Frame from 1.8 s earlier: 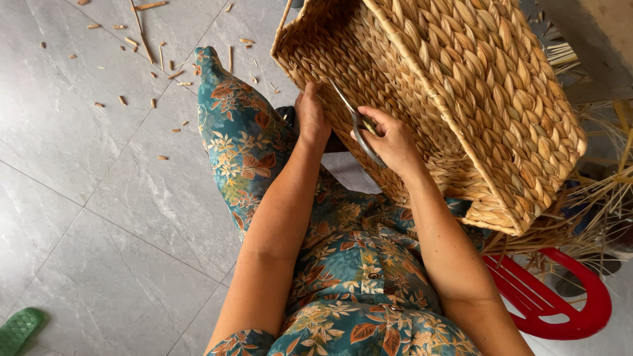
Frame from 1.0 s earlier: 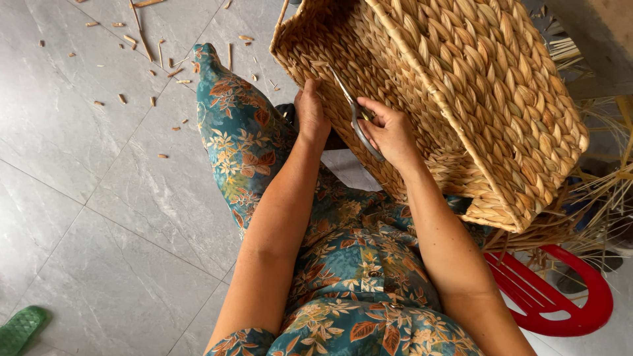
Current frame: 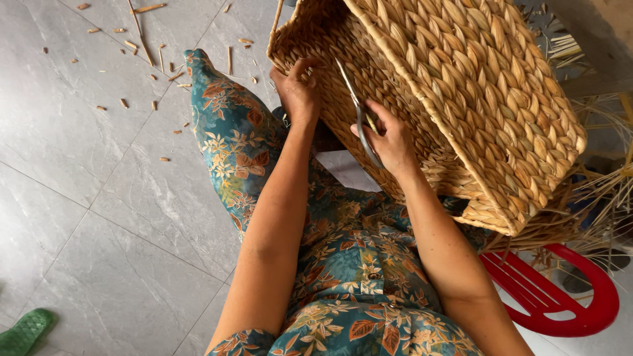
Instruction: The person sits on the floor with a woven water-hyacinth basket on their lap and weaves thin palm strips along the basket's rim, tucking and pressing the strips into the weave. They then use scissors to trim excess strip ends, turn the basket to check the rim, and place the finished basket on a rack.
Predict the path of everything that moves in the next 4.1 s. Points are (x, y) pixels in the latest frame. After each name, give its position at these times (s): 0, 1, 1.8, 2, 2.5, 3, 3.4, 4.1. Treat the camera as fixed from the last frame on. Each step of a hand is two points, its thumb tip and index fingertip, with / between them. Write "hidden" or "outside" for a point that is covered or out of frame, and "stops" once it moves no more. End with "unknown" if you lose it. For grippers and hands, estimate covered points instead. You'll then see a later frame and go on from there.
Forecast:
large woven rectangular basket: (429, 99) (428, 93) (429, 83) (435, 71) (450, 58) (439, 65) (432, 61) (436, 43)
gray-handled scissors: (360, 109) (328, 98) (405, 88) (434, 73) (436, 99) (611, 149) (522, 159) (527, 142)
left hand: (317, 60)/(316, 47) (307, 33)/(311, 31) (251, 41)/(252, 37) (248, 35)/(218, 29) (347, 34)/outside (341, 43)/(321, 13) (340, 44)/(321, 13) (330, 90)/(270, 56)
right hand: (349, 124)/(363, 97) (321, 113)/(328, 71) (394, 100)/(402, 80) (423, 89)/(429, 70) (430, 117)/(439, 94) (559, 161)/(589, 138) (512, 148)/(543, 137) (509, 131)/(525, 117)

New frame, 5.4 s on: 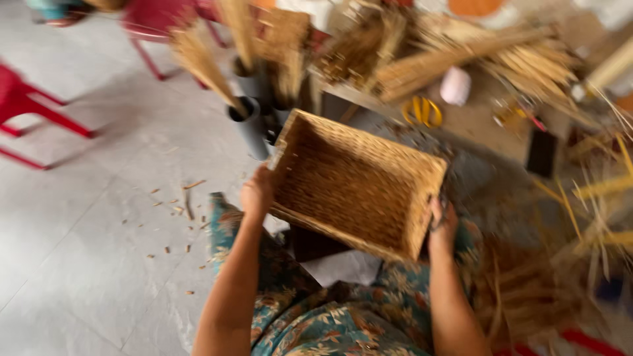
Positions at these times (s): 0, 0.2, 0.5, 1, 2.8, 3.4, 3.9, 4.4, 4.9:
large woven rectangular basket: (351, 185) (354, 184) (346, 188) (350, 192) outside outside outside outside outside
gray-handled scissors: (441, 206) (448, 212) (461, 182) (472, 121) (457, 111) stops
left hand: (271, 163)/(268, 154) (272, 163)/(271, 157) (271, 169)/(269, 162) (267, 175)/(266, 168) (286, 61)/(285, 50) (198, 184)/(189, 177) (168, 182)/(177, 187) (149, 187)/(156, 193) (151, 90)/(158, 91)
right hand: (436, 189)/(433, 191) (442, 194)/(443, 196) (450, 182)/(458, 171) (460, 123)/(478, 111) outside outside outside outside outside

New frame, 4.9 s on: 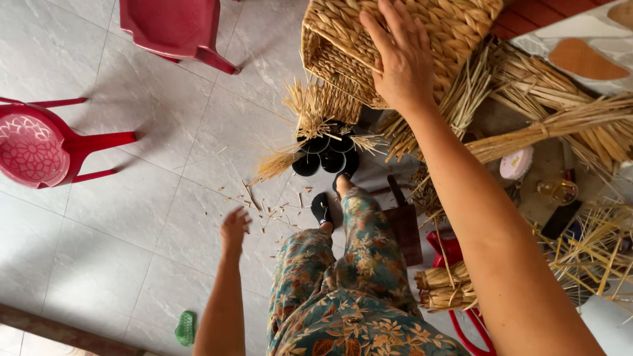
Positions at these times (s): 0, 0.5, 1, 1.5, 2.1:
large woven rectangular basket: (396, 40) (411, 23) (447, 93) (459, 82) (369, 36)
small woven rectangular basket: (336, 87) (336, 87) (324, 72) (296, 30) hidden
left hand: (245, 207)/(245, 196) (277, 96)/(274, 89) (321, 82)/(321, 77) (340, 61)/(340, 52) (283, 98)/(285, 92)
right hand: (380, 52)/(365, 13) (441, 83)/(426, 43) (524, 143)/(548, 122) (520, 142)/(537, 125) (415, 82)/(453, 50)

